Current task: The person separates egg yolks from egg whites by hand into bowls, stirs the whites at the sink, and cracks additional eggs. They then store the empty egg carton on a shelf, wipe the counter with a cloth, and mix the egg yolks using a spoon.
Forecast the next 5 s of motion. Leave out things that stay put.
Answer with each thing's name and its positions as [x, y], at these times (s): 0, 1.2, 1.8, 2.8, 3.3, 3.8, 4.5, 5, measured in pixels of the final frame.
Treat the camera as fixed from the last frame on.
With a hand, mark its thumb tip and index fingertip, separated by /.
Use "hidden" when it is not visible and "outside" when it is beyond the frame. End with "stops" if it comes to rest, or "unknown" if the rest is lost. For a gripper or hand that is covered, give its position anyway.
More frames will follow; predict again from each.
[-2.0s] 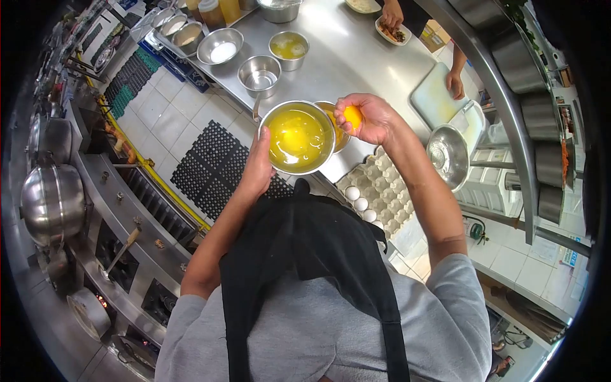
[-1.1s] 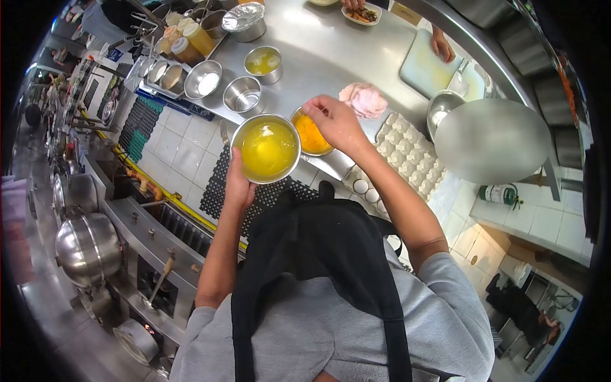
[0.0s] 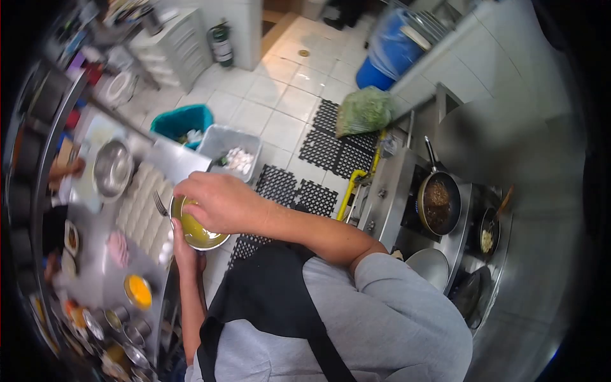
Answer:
steel mixing bowl: [200, 222] [411, 80] [453, 81] [468, 101] [470, 104] stops
metal fork: [164, 210] [414, 59] [455, 68] [471, 90] [472, 92] [471, 91] [473, 98] [483, 100]
chrome faucet handle: hidden hidden [512, 119] [496, 158] stops
left hand: [174, 219]/[189, 208] [413, 64]/[413, 73] [454, 68]/[452, 79] [471, 90]/[467, 98] [473, 92]/[468, 99] [473, 92]/[468, 99] [474, 98]/[468, 104] [479, 99]/[471, 105]
right hand: [191, 211]/[184, 197] [430, 62]/[430, 62] [485, 100]/[483, 102] [498, 154]/[494, 156] [493, 152]/[494, 153] [499, 153]/[497, 153] [467, 132]/[464, 134] [488, 99]/[484, 95]

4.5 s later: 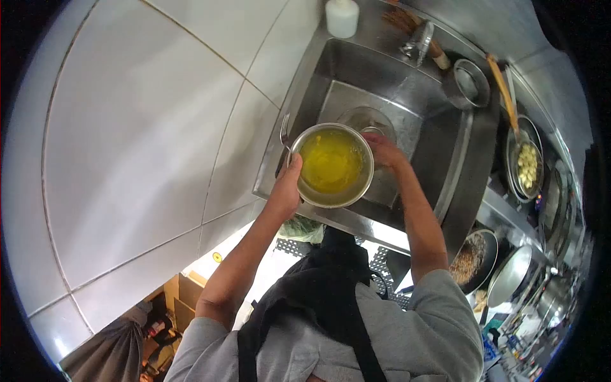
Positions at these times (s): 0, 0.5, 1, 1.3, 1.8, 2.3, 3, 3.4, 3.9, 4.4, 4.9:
steel mixing bowl: [331, 165] [349, 220] [342, 203] [335, 168] [328, 145] [323, 135] [327, 133] [336, 135] [338, 130] [334, 126] [347, 134]
metal fork: [285, 141] [319, 177] [372, 99] [380, 183] [369, 159] [363, 152] [355, 155] [372, 141] [366, 145] [355, 156] [366, 162]
left hand: [292, 156]/[303, 153] [320, 196]/[327, 186] [305, 186]/[321, 177] [295, 159]/[310, 149] [298, 142]/[301, 132] [299, 140]/[293, 126] [307, 138]/[306, 130] [315, 141]/[317, 134] [318, 134]/[327, 133] [318, 133]/[317, 128] [333, 101]/[337, 118]
right hand: [363, 144]/[360, 140] [325, 181]/[314, 197] [375, 75]/[364, 80] [380, 169]/[376, 172] [382, 170]/[384, 169] [377, 157]/[375, 155] [370, 154]/[365, 154] [370, 158]/[364, 162] [370, 156]/[363, 160] [368, 159]/[364, 161] [390, 156]/[384, 161]

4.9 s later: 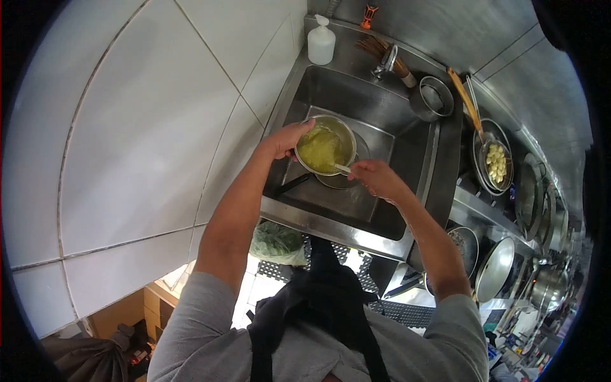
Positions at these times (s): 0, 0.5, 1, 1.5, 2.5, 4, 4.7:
steel mixing bowl: [326, 145] [334, 151] [328, 152] [312, 145] [313, 148] [317, 151] [323, 156]
metal fork: [343, 168] [355, 170] [355, 154] [325, 172] [337, 163] [336, 172] [353, 165]
left hand: [313, 116]/[316, 132] [336, 122]/[330, 140] [321, 132]/[321, 143] [314, 165]/[297, 147] [311, 170]/[299, 150] [293, 140]/[303, 143] [302, 143]/[311, 149]
right hand: [363, 161]/[359, 166] [368, 170]/[365, 176] [363, 175]/[358, 180] [340, 170]/[335, 172] [338, 179]/[332, 182] [353, 167]/[351, 169] [356, 178]/[353, 182]

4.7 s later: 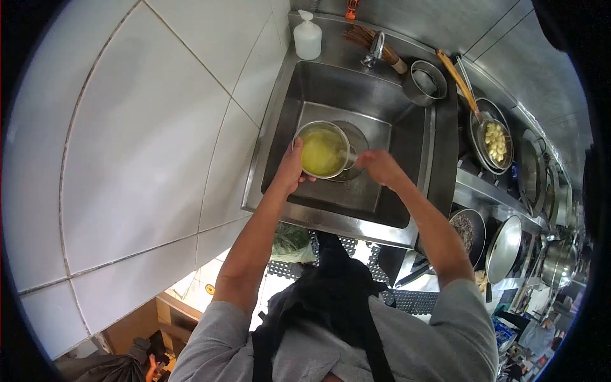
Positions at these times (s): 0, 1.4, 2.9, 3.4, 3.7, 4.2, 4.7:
steel mixing bowl: [321, 150] [310, 133] [398, 360] outside outside outside outside
metal fork: [351, 157] [376, 153] hidden hidden hidden hidden hidden
left hand: [297, 139]/[308, 145] [288, 130]/[306, 137] [402, 356]/[398, 357] outside outside outside outside
right hand: [356, 170]/[353, 174] [377, 168]/[376, 165] outside outside outside outside outside

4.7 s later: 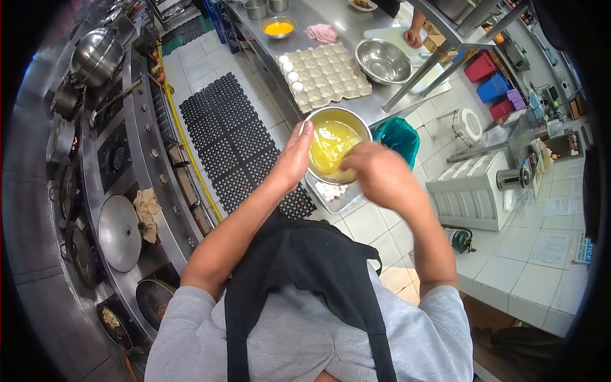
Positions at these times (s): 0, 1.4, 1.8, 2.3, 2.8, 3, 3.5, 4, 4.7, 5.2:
steel mixing bowl: [336, 145] [371, 132] [370, 129] [370, 136] [368, 133] [369, 132] [355, 115] [278, 31] outside outside
left hand: [306, 121]/[320, 123] [349, 112]/[345, 112] [344, 109]/[346, 108] [346, 116]/[349, 118] [347, 112]/[352, 118] [343, 112]/[349, 117] [328, 94]/[342, 105] [253, 20]/[268, 30] outside outside
right hand: [365, 171]/[348, 168] [412, 156]/[397, 151] [421, 186]/[411, 182] [410, 169]/[396, 166] [399, 163]/[388, 160] [415, 176]/[407, 167] [374, 162]/[378, 161] [350, 192]/[359, 194] [331, 170]/[334, 181] [287, 163]/[292, 176]

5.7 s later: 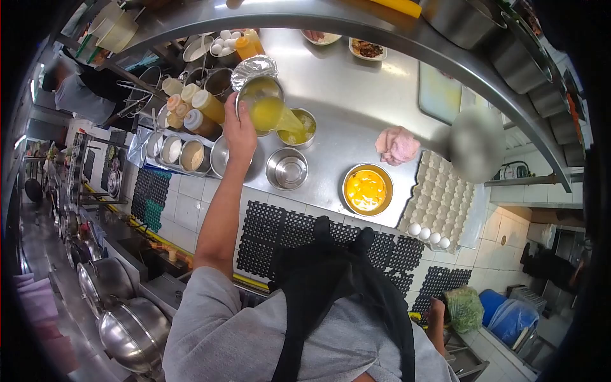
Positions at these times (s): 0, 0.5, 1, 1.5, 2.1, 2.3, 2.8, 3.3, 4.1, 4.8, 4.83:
steel mixing bowl: [261, 105] [282, 101] [261, 114] [363, 166] [468, 243] [480, 252] [472, 247] [468, 240] [465, 235] stops
small steel pot of egg whites: [296, 128] [296, 128] [296, 128] [296, 128] [296, 128] [296, 128] [297, 128] [279, 120] [241, 116] [247, 117] [247, 117]
left hand: [242, 104]/[236, 95] [277, 109]/[268, 86] [235, 116]/[237, 114] [325, 157]/[337, 156] [343, 145]/[351, 142] [275, 109]/[274, 110] [278, 119]/[281, 120] [259, 117]/[263, 118] [226, 119]/[224, 121] [269, 176]/[266, 173] [269, 176]/[267, 174]
right hand: [426, 301]/[428, 298] [431, 296]/[432, 294] [473, 271]/[470, 270] [425, 209]/[405, 204] [473, 259]/[466, 259] [482, 267]/[474, 268] [477, 263]/[469, 265] [473, 256]/[466, 258] [470, 250]/[464, 252] [464, 257]/[459, 257] [466, 256]/[460, 256]

